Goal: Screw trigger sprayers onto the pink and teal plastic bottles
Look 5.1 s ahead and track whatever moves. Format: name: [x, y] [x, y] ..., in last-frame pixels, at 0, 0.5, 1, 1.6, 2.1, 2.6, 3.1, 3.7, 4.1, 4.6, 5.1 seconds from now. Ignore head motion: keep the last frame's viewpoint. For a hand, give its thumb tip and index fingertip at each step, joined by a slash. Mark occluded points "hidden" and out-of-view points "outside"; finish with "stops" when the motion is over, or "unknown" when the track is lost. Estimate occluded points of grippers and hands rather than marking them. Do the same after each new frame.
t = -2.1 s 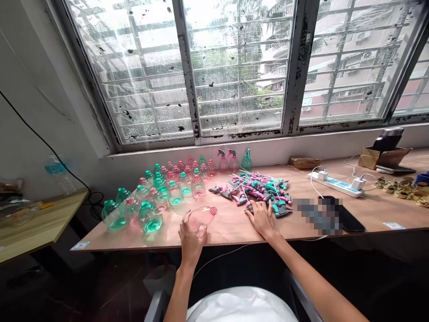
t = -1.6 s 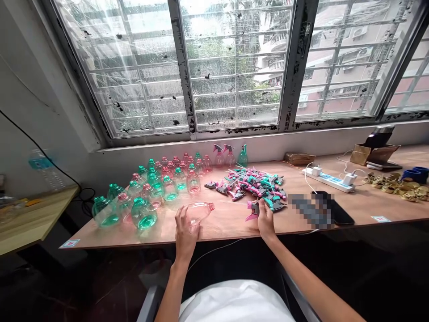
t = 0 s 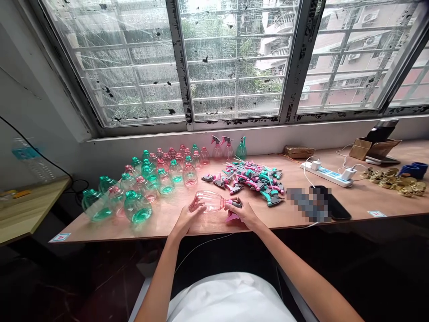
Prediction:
left hand: [204, 204]/[205, 198] [206, 206]/[206, 198] [208, 209]/[206, 197] [210, 212]/[205, 193] [205, 214]/[197, 195] [206, 215]/[197, 195] [205, 214]/[196, 194] [203, 217]/[197, 199] [203, 217]/[196, 197] stops

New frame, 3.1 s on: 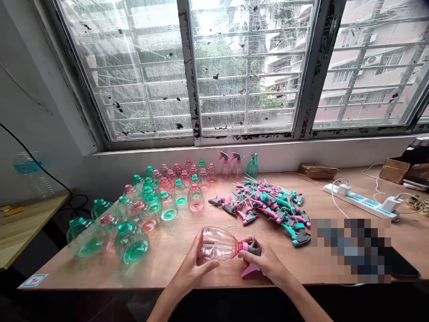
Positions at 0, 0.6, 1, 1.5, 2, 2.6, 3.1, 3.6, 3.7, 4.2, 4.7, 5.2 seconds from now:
left hand: [217, 259]/[205, 225] [214, 260]/[206, 230] [215, 261]/[204, 228] [212, 260]/[203, 228] [215, 259]/[202, 226] [213, 253]/[203, 228] [216, 257]/[206, 225] [220, 264]/[207, 227] stops

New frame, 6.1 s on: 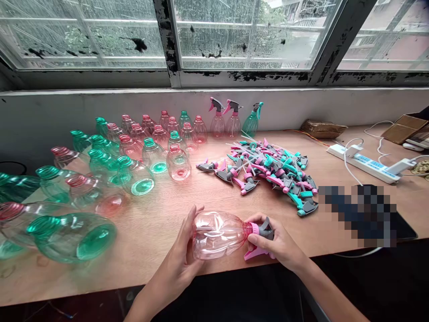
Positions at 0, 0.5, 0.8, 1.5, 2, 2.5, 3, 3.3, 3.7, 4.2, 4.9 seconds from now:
left hand: [207, 250]/[193, 208] [209, 253]/[193, 208] [212, 258]/[193, 208] [212, 257]/[193, 208] [210, 256]/[191, 208] [210, 259]/[190, 210] [207, 257]/[193, 210] [208, 255]/[192, 209] [206, 251]/[196, 210] [211, 259]/[192, 208] [209, 253]/[192, 208]

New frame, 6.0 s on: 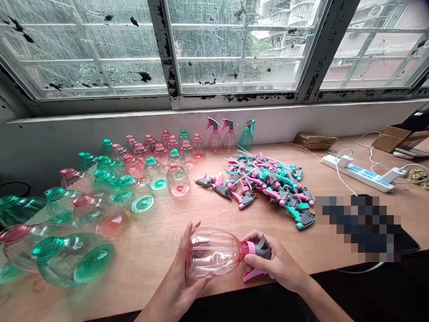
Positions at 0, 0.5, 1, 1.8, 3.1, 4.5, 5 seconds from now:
left hand: [205, 267]/[189, 224] [206, 270]/[190, 224] [211, 277]/[189, 225] [209, 274]/[190, 225] [204, 271]/[190, 227] [207, 278]/[189, 227] [202, 268]/[190, 225]

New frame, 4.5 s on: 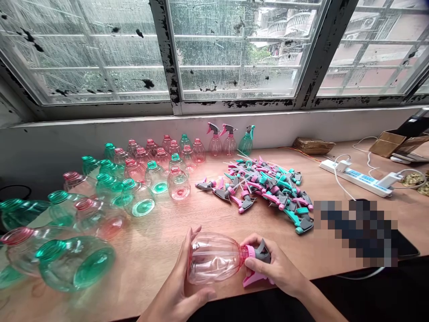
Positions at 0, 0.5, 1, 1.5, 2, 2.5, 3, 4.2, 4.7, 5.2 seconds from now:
left hand: [207, 283]/[189, 231] [203, 272]/[190, 229] [206, 277]/[190, 229] [208, 280]/[192, 230] [209, 282]/[190, 230] [209, 282]/[189, 229] [204, 275]/[191, 229] stops

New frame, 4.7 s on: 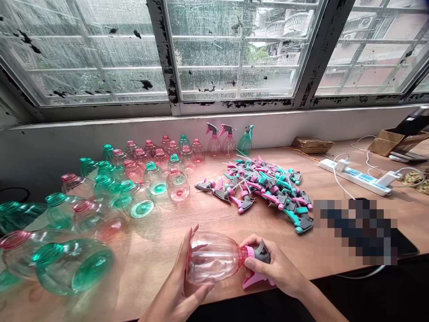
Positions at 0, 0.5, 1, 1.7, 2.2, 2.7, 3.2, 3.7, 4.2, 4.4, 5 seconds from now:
left hand: [205, 277]/[188, 231] [206, 277]/[190, 231] [208, 282]/[191, 230] [207, 282]/[192, 231] [207, 281]/[189, 230] [208, 283]/[187, 231] [209, 286]/[187, 231] [208, 285]/[188, 231] stops

